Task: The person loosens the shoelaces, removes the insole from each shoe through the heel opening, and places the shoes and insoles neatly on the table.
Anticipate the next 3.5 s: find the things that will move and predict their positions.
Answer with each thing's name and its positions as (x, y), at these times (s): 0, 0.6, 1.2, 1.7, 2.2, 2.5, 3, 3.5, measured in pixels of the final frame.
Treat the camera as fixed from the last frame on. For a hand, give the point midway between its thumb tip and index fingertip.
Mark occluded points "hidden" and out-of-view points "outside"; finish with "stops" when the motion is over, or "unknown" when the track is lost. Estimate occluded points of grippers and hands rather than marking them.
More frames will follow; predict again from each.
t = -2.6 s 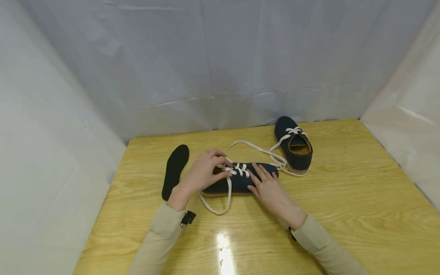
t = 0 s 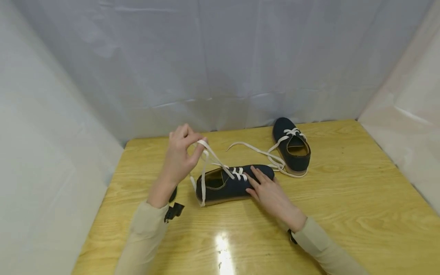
white shoelace: hidden (208, 157) (202, 163) (197, 174) (210, 189) (216, 185) (213, 193) (219, 171)

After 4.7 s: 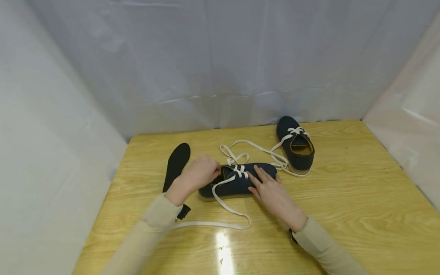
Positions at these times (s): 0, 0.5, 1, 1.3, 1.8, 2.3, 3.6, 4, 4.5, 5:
black insole: hidden hidden hidden hidden (219, 176) (218, 173) (195, 171) (181, 170) (179, 163) (187, 159)

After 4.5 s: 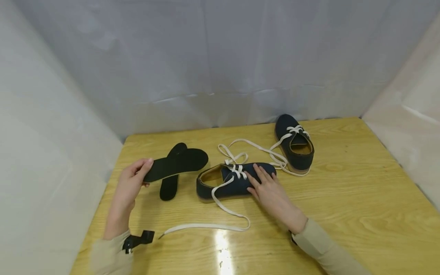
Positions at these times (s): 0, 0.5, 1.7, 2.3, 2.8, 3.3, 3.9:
white shoelace: (228, 182) (228, 182) (228, 182) (228, 182) (228, 182) (238, 186) hidden
black insole: (176, 164) (184, 160) (194, 170) stops
left hand: (150, 161) (169, 163) (182, 185) (194, 169) (219, 164) (224, 177) unknown
right hand: (241, 179) (240, 179) (241, 179) (241, 180) (235, 188) (235, 197) unknown

